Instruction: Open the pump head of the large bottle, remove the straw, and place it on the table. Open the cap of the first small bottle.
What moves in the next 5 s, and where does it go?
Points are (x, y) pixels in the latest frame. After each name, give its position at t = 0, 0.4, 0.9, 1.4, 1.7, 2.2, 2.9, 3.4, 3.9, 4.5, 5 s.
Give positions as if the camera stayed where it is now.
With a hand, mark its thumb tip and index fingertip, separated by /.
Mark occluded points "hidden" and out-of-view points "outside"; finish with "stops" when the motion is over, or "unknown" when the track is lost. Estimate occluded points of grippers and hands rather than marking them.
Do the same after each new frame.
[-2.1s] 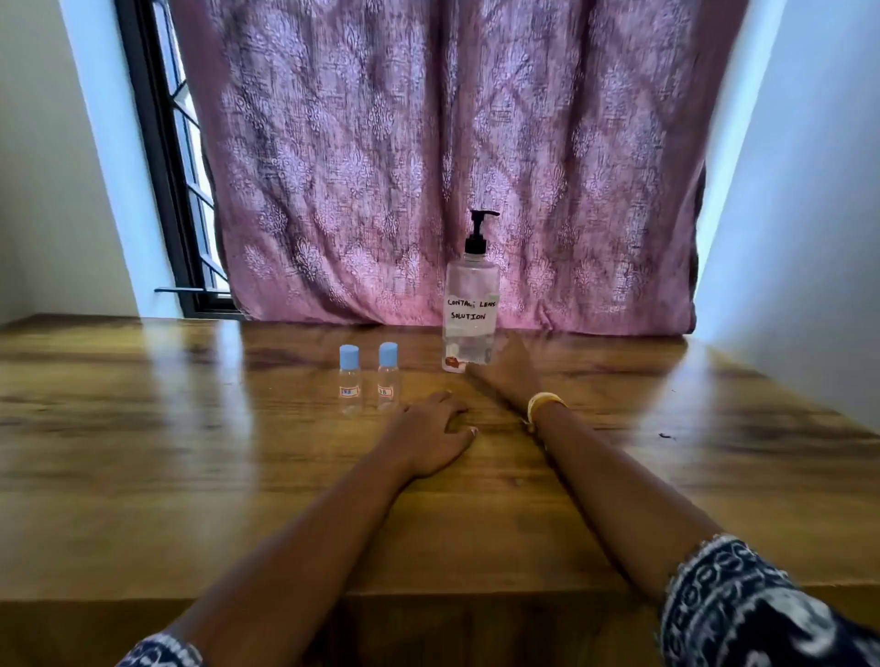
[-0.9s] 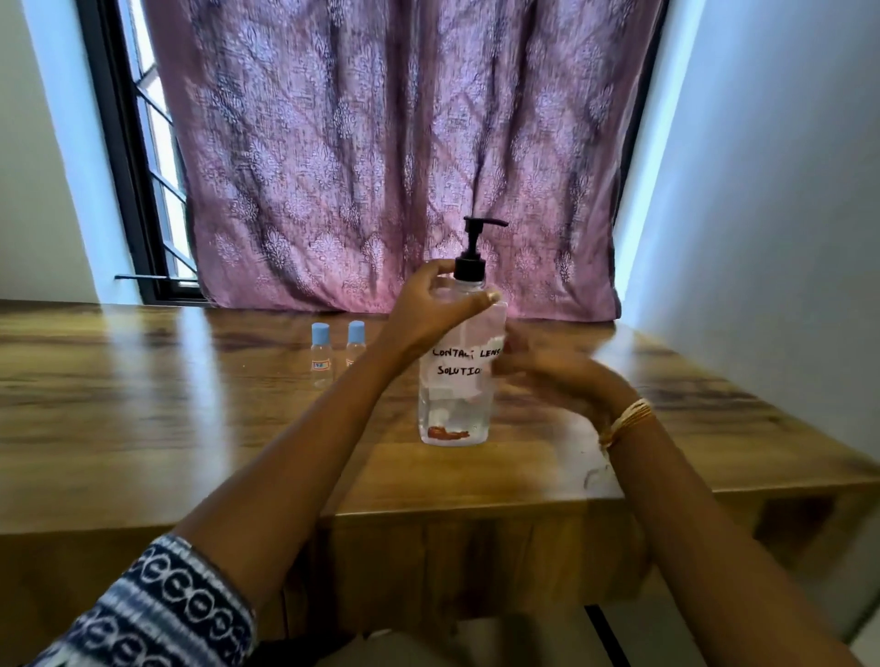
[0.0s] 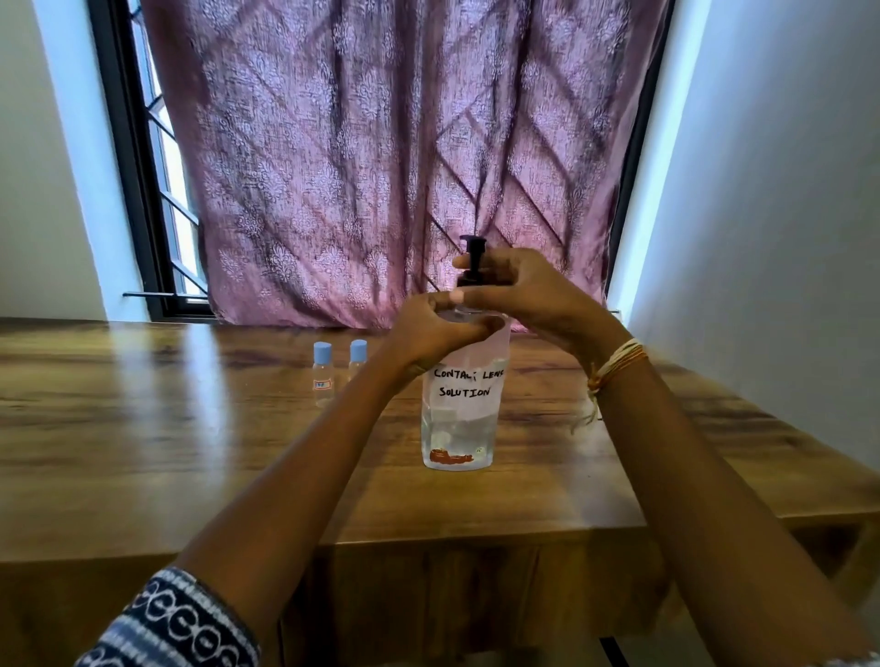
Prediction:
large clear labelled bottle: (463, 389) (463, 392) (462, 390) (461, 391) (461, 392) (460, 390) (462, 392) (462, 393) (463, 388) (471, 372) (471, 367)
black pump head with straw: (472, 278) (473, 280) (474, 276) (469, 282) (472, 282) (473, 275) (514, 141) (612, 111) (602, 324) (590, 419) (601, 419)
left hand: (496, 322)/(490, 312) (498, 322)/(490, 310) (495, 323)/(486, 314) (497, 322)/(489, 314) (499, 323)/(484, 314) (497, 321)/(484, 316) (489, 325)/(473, 321) (490, 323)/(474, 317) (478, 439)/(459, 376) (475, 444)/(459, 394) (470, 437)/(446, 388)
right hand: (455, 300)/(459, 272) (454, 298)/(470, 267) (461, 292)/(475, 264) (465, 287)/(462, 264) (468, 283)/(470, 261) (458, 287)/(454, 271) (499, 133)/(501, 136) (614, 90)/(616, 87) (594, 316)/(627, 312) (621, 446)/(591, 424) (607, 416)/(593, 397)

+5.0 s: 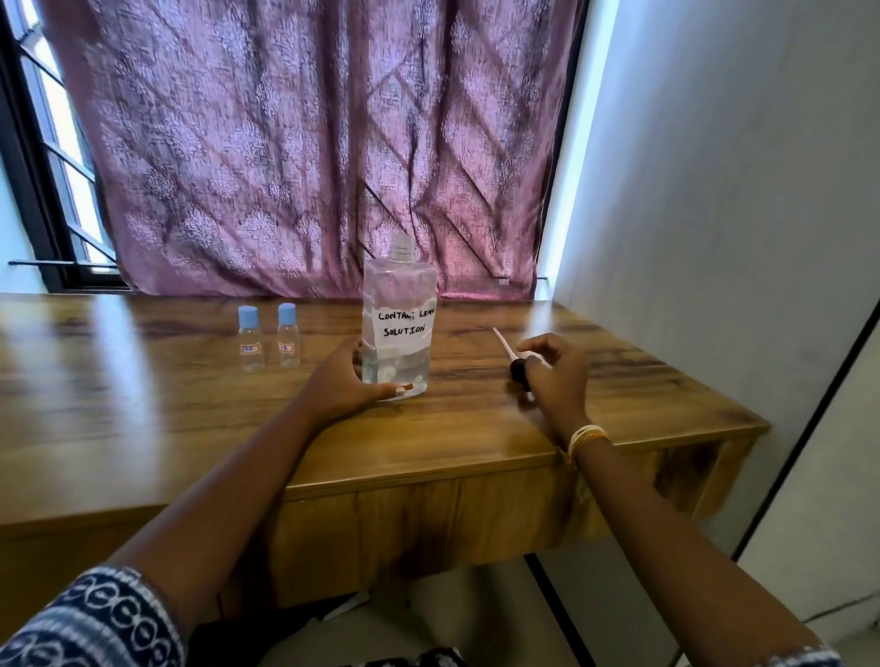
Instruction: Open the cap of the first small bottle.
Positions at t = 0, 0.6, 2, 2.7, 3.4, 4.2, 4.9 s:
large clear labelled bottle: (399, 325) (392, 315) (388, 302) stops
small clear bottle: (250, 348) (247, 344) (262, 356) (253, 370) (253, 368) (257, 368) (276, 371)
small light blue cap: (247, 316) (245, 317) (262, 323) (248, 334) (250, 334) (252, 334) (371, 347)
left hand: (400, 391)/(377, 348) (281, 371)/(285, 371) (266, 370)/(268, 361) (260, 387)/(264, 374) (264, 388)/(269, 368) (263, 388)/(266, 368) (284, 387)/(288, 367)
right hand: (523, 365)/(511, 349) (363, 371)/(401, 319) (237, 336)/(257, 316) (232, 353)/(224, 320) (243, 351)/(235, 315) (251, 348)/(243, 317) (366, 351)/(373, 343)

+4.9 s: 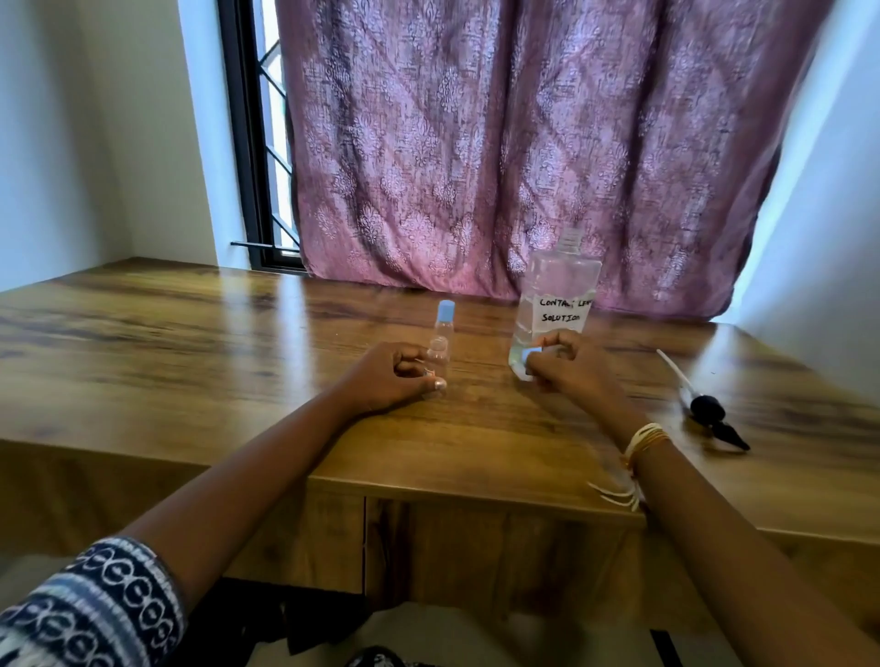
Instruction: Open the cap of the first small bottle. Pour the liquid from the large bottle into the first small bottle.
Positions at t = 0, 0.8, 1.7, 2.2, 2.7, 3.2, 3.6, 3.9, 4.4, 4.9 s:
large clear labelled bottle: (555, 312) (555, 312) (507, 307) (505, 321) (505, 319) (509, 313) stops
small light blue cap: (531, 356) (560, 398) stops
left hand: (441, 384)/(444, 364) (443, 386)/(442, 364) (443, 356)/(450, 345) stops
right hand: (524, 359)/(533, 352) (558, 284)/(591, 254) (485, 338)/(487, 283) (469, 346)/(462, 298) (471, 343)/(458, 297) (470, 339)/(460, 297) stops

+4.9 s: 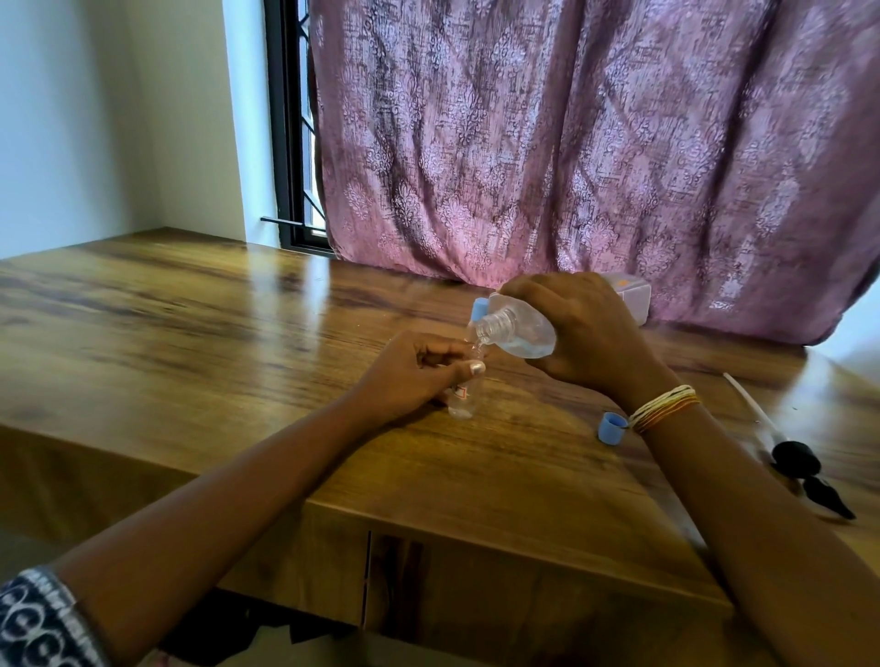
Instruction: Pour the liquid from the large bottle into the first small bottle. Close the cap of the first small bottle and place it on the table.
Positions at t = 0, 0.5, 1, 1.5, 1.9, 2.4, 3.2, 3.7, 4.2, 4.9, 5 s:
small light blue cap: (612, 428) (612, 428) (612, 428) (612, 428) (612, 428) (612, 428) (612, 428) (612, 428) (612, 428) (534, 365) (522, 352)
left hand: (476, 367)/(484, 357) (482, 372)/(484, 359) (480, 393)/(479, 363) (485, 396)/(483, 367) (483, 396)/(479, 368) (484, 397)/(484, 368) (482, 395)/(475, 369) (476, 396)/(474, 370) (474, 395)/(476, 369) (476, 406)/(477, 382) (477, 403)/(477, 381)
right hand: (505, 345)/(503, 298) (505, 343)/(503, 296) (503, 343)/(502, 296) (504, 343)/(502, 297) (503, 341)/(503, 296) (504, 341)/(503, 296) (503, 343)/(501, 294) (510, 315)/(537, 251) (561, 275)/(578, 249) (524, 376)/(534, 361) (508, 340)/(517, 327)

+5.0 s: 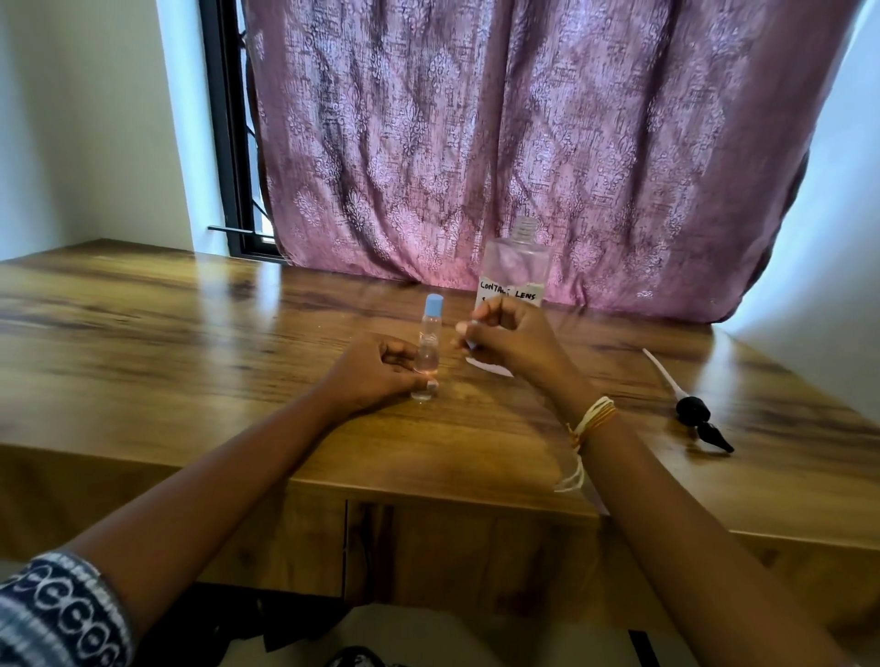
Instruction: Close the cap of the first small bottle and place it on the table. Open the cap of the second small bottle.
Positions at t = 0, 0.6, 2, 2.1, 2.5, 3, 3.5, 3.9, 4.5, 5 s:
small clear bottle: (425, 370) (424, 371) (425, 374) (425, 374) (436, 379) (537, 371) (542, 366) stops
small light blue cap: (469, 336) (427, 334) (428, 338) (428, 337) (444, 341) (545, 335) stops
small clear bottle: (429, 327) (429, 327) (429, 327) (429, 327) (429, 327) (429, 327) (429, 327) (427, 337) (435, 352) (417, 361)
small light blue cap: (433, 305) (433, 305) (433, 305) (433, 305) (433, 305) (433, 305) (433, 305) (432, 304) (441, 317) (421, 326)
left hand: (434, 386)/(433, 366) (434, 374)/(435, 364) (433, 378)/(430, 368) (432, 376)/(429, 369) (442, 400)/(440, 368) (440, 395)/(436, 369) (421, 362)/(416, 353) (434, 346)/(427, 322) (442, 363)/(438, 357) (423, 375)/(430, 364)
right hand: (457, 328)/(464, 316) (421, 332)/(422, 326) (430, 348)/(421, 309) (427, 344)/(418, 315) (429, 360)/(436, 331) (530, 356)/(541, 345) (526, 319)/(540, 298) (440, 318)/(436, 307) (424, 328)/(443, 315) (412, 337)/(411, 322)

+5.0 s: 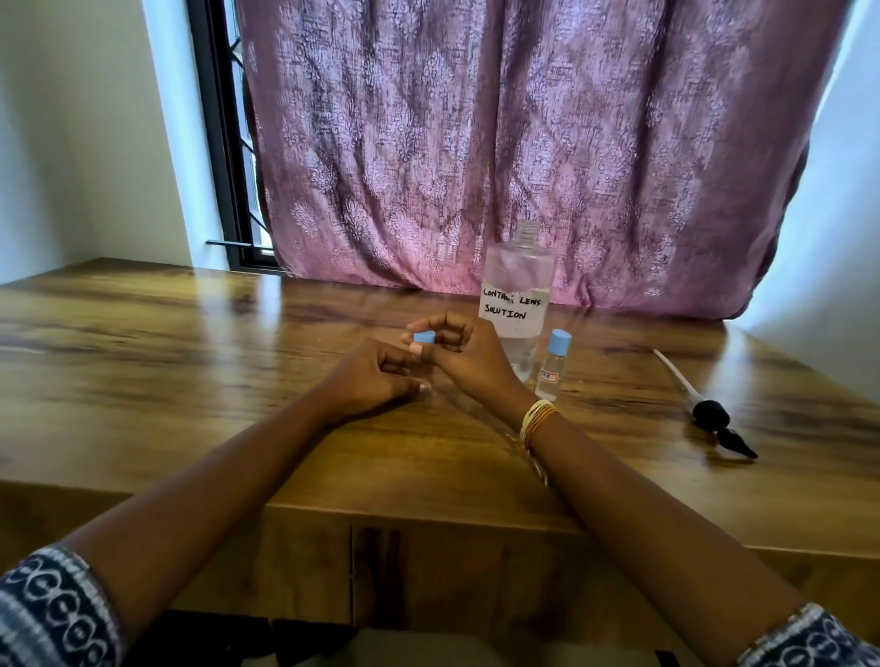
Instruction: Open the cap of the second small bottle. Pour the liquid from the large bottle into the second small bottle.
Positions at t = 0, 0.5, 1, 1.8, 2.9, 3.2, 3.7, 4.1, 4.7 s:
small light blue cap: (424, 338) (424, 342) (425, 342) (424, 340) (420, 321) (418, 327) (414, 339) stops
right hand: (414, 350)/(413, 333) (422, 354)/(415, 317) (419, 346)/(420, 310) (421, 350)/(422, 313) (417, 328)/(416, 307) (414, 344)/(414, 343) (466, 364)/(458, 359) (531, 390)/(528, 377) (541, 356)/(566, 346)

